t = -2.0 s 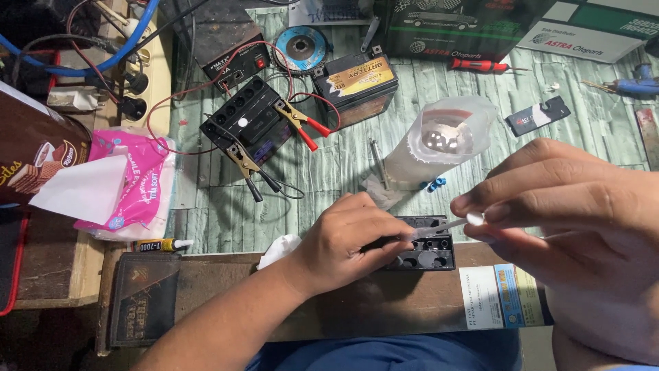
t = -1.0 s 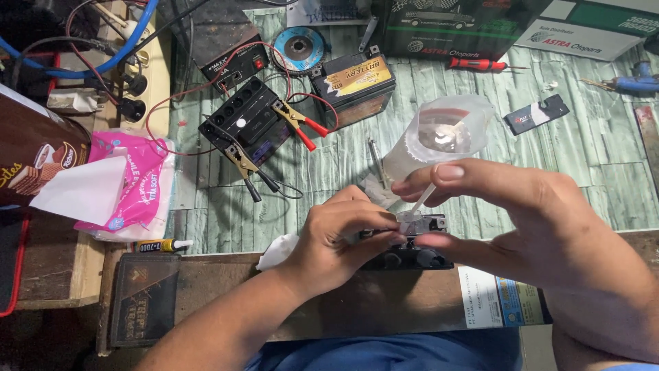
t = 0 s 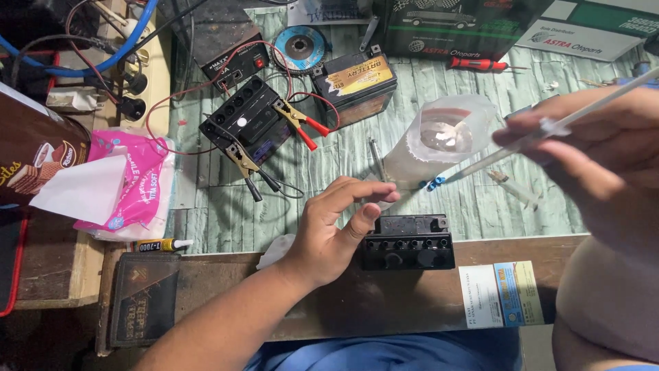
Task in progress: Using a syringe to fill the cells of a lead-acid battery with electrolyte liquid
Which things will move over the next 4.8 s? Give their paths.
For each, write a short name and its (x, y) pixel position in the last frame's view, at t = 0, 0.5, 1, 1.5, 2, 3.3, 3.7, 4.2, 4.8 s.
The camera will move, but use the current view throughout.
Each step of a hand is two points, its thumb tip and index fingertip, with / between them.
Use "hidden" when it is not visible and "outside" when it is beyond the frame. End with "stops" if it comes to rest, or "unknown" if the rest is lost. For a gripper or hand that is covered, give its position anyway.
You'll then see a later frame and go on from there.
long thin clear syringe with white plunger: (525, 142) (559, 73) (554, 69) (552, 70) (587, 227) (453, 238) stops
left hand: (375, 211)/(393, 191) (370, 203)/(391, 188) (366, 202)/(391, 190) (368, 200)/(391, 189) (374, 207)/(397, 198) (438, 242)/(444, 231) stops
right hand: (528, 137)/(520, 116) (581, 58)/(575, 48) (588, 50)/(576, 41) (595, 49)/(620, 17) (624, 226)/(581, 216) (458, 245)/(472, 231) (462, 245)/(474, 231) (467, 242)/(475, 238) (471, 239)/(499, 232)

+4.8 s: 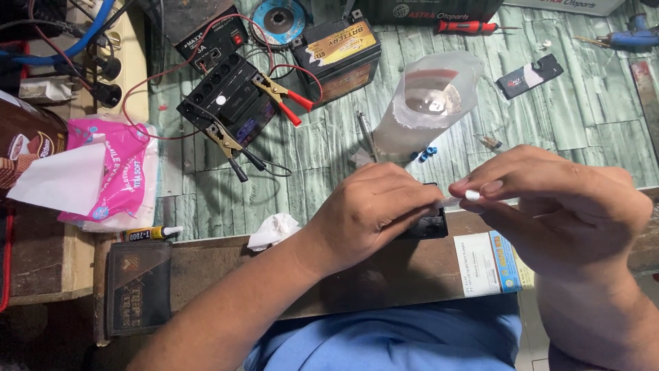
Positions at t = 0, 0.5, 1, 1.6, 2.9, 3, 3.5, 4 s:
long thin clear syringe with white plunger: (447, 202) (449, 202) (451, 200) (453, 202) (451, 200) (464, 196) (591, 107) (570, 66)
left hand: (430, 210)/(438, 196) (430, 210)/(439, 198) (430, 211)/(438, 198) (431, 212)/(437, 201) (434, 221)/(438, 194) (437, 226)/(439, 187) (409, 203)/(398, 152) (407, 197)/(400, 155)
right hand: (460, 201)/(488, 191) (479, 194)/(527, 176) (497, 189)/(553, 163) (516, 189)/(583, 159) (449, 217)/(547, 173) (458, 216)/(570, 163) (627, 105)/outside (576, 50)/(632, 52)

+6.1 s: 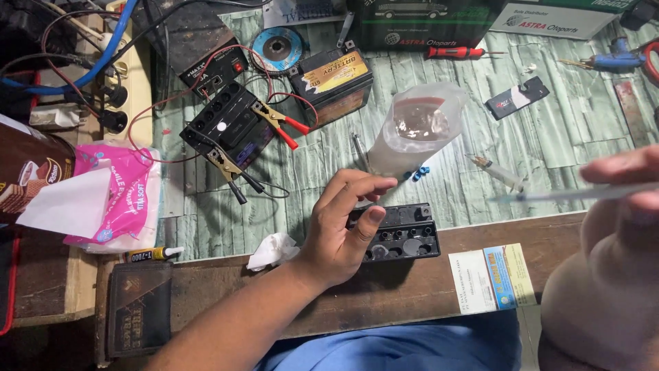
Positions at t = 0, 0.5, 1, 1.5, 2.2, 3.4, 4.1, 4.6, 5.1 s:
long thin clear syringe with white plunger: (587, 194) (482, 232) (442, 229) (431, 227) (432, 227) (441, 224) (444, 221) (488, 144) (476, 48)
left hand: (376, 212)/(392, 186) (394, 228)/(410, 220) (414, 231)/(428, 216) (417, 232)/(424, 221) (420, 229)/(426, 223) (422, 230)/(425, 222) (423, 231)/(427, 223) (470, 176)/(481, 156) (462, 73)/(466, 68)
right hand: (643, 193)/(632, 166) (498, 231)/(529, 226) (447, 229)/(470, 218) (441, 230)/(451, 216) (457, 226)/(463, 221) (494, 215)/(528, 221) (503, 215)/(527, 204) (620, 79)/(624, 35) outside

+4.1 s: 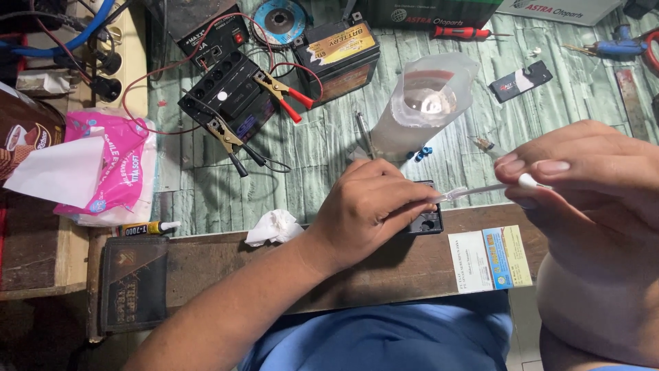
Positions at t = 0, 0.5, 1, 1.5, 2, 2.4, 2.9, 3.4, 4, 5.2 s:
long thin clear syringe with white plunger: (453, 194) (505, 111) (499, 8) (489, 1) (488, 6) (483, 13) (545, 93) (473, 192) (460, 197) (448, 196)
left hand: (429, 205)/(434, 197) (490, 138)/(503, 115) (484, 32)/(487, 29) (477, 33)/(473, 35) (469, 41)/(475, 28) (472, 37)/(476, 34) (516, 114)/(542, 85) (465, 198)/(478, 180) (448, 206)/(458, 188) (435, 203)/(442, 192)
right hand: (514, 186)/(541, 173) (642, 46)/(649, 0) outside outside outside outside (592, 99)/(622, 71) (499, 199)/(520, 183) (474, 201)/(487, 191) (473, 197)/(488, 185)

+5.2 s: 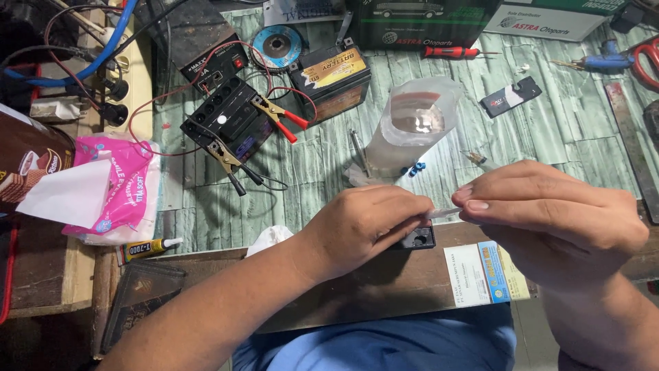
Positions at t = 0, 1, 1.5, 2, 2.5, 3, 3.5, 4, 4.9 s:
long thin clear syringe with white plunger: (435, 214) (439, 213) (440, 213) (453, 209) (503, 77) (473, 64) (468, 59) (462, 62) (496, 171)
left hand: (423, 220)/(429, 210) (422, 220)/(425, 211) (422, 222)/(425, 212) (436, 218)/(443, 209) (475, 97)/(492, 79) (456, 86)/(465, 69) (453, 80)/(462, 70) (451, 82)/(457, 67) (478, 184)/(493, 161)
right hand: (457, 216)/(470, 204) (494, 202)/(503, 201) (492, 206)/(504, 200) (512, 197)/(531, 189) outside (565, 2)/outside (514, 11)/(536, 7) (472, 44)/(488, 41) (542, 179)/(552, 170)

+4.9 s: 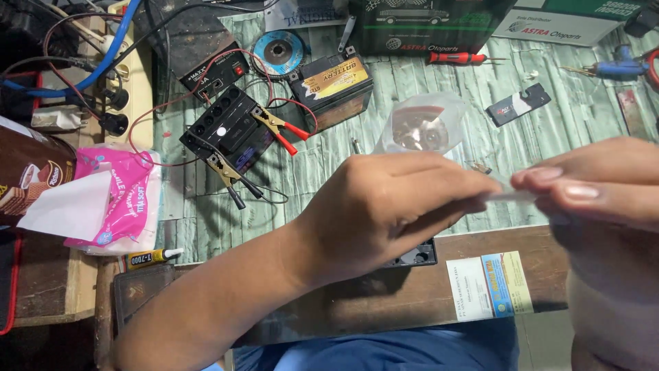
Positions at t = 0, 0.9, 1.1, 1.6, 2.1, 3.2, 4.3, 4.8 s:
long thin clear syringe with white plunger: (499, 197) (436, 234) (431, 237) (434, 238) (438, 240) (440, 240) (510, 205) (513, 65)
left hand: (479, 213)/(495, 192) (427, 243)/(432, 232) (418, 246)/(429, 233) (420, 247)/(427, 232) (422, 245)/(430, 235) (421, 246)/(426, 234) (470, 223)/(479, 203) (486, 91)/(492, 84)
right hand: (547, 204)/(558, 196) (452, 246)/(452, 234) (449, 254)/(447, 243) (448, 250)/(449, 240) (462, 253)/(472, 237) (489, 242)/(500, 243) unknown

